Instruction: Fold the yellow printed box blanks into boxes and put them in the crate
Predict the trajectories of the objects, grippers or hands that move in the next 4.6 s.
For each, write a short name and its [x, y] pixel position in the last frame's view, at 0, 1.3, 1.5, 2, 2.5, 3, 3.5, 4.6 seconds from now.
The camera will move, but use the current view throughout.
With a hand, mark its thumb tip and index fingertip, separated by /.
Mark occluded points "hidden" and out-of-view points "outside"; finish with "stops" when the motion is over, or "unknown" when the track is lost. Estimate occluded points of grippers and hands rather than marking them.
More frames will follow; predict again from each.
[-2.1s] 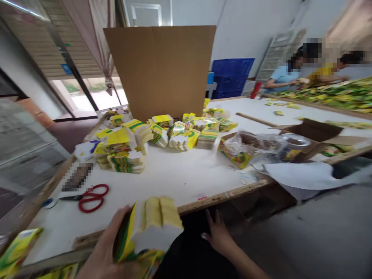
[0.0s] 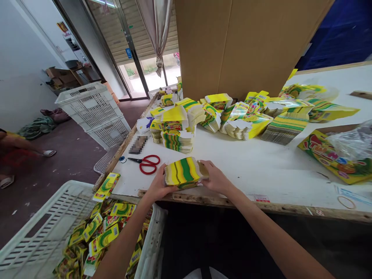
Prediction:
yellow printed box: hidden hidden [178, 162] [148, 214] [144, 222] [171, 211] [181, 221] [179, 229]
left hand: [179, 189]/[167, 163] [147, 190]/[147, 185] [145, 204]/[146, 198] [137, 213]/[155, 195] [128, 219]/[151, 210] [143, 213]/[147, 200] [185, 239]/[178, 205] [183, 242]/[174, 206]
right hand: [201, 181]/[197, 162] [190, 172]/[184, 164] [191, 170]/[185, 159] [166, 226]/[164, 207] [159, 247]/[156, 225] [188, 210]/[179, 213] [189, 215]/[190, 190] [193, 238]/[175, 242]

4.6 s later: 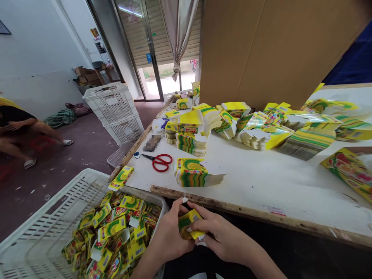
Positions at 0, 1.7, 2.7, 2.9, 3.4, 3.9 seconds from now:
yellow printed box: hidden hidden [184, 228] [193, 229] [202, 237] [193, 231]
left hand: [193, 238]/[186, 202] [182, 233]/[184, 202] [184, 238]/[172, 197] [202, 263]/[192, 216] [207, 266]/[200, 224] [201, 252]/[186, 213]

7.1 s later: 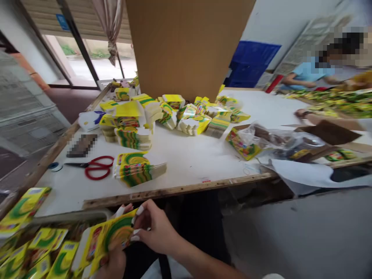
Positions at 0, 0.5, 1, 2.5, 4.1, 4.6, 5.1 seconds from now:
yellow printed box: [110, 238] [112, 241] [107, 244] [138, 216] [131, 228] [141, 240] [127, 243]
right hand: [130, 239]/[138, 217] [133, 247]/[139, 221] [120, 270]/[118, 249] [142, 223]/[142, 225] unknown

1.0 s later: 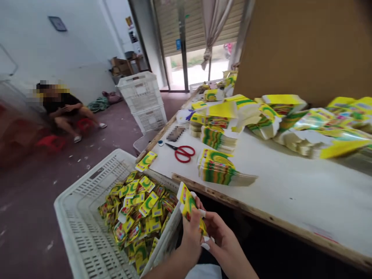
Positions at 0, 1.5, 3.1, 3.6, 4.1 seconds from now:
yellow printed box: [191, 209] [221, 207] [203, 211] [215, 229] [204, 221]
right hand: [199, 236]/[198, 219] [227, 216]/[222, 217] unknown

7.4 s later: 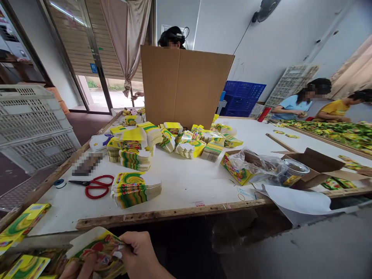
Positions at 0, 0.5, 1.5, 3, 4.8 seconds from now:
yellow printed box: [100, 251] [112, 260] [117, 265] hidden hidden
yellow printed box: hidden hidden hidden [84, 245] [134, 260]
right hand: [118, 249]/[106, 254] [113, 266]/[112, 236] [125, 266]/[103, 255] [111, 251]/[109, 225] unknown

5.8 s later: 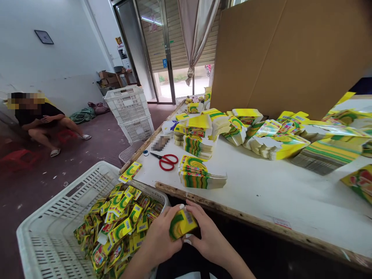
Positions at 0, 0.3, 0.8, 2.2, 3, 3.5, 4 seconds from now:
yellow printed box: hidden hidden [194, 163] [184, 211] [196, 231] [188, 228] [181, 224]
left hand: [177, 234]/[182, 210] [149, 220]/[145, 205] [183, 246]/[185, 224] [166, 210]/[166, 195] [198, 252]/[194, 219] [186, 243]/[183, 210] [183, 239]/[178, 207]
right hand: [192, 235]/[182, 211] [206, 174]/[203, 164] [208, 170]/[203, 163] [194, 219]/[184, 214] [191, 221]/[186, 209] [193, 232]/[183, 212] [189, 233]/[180, 228]

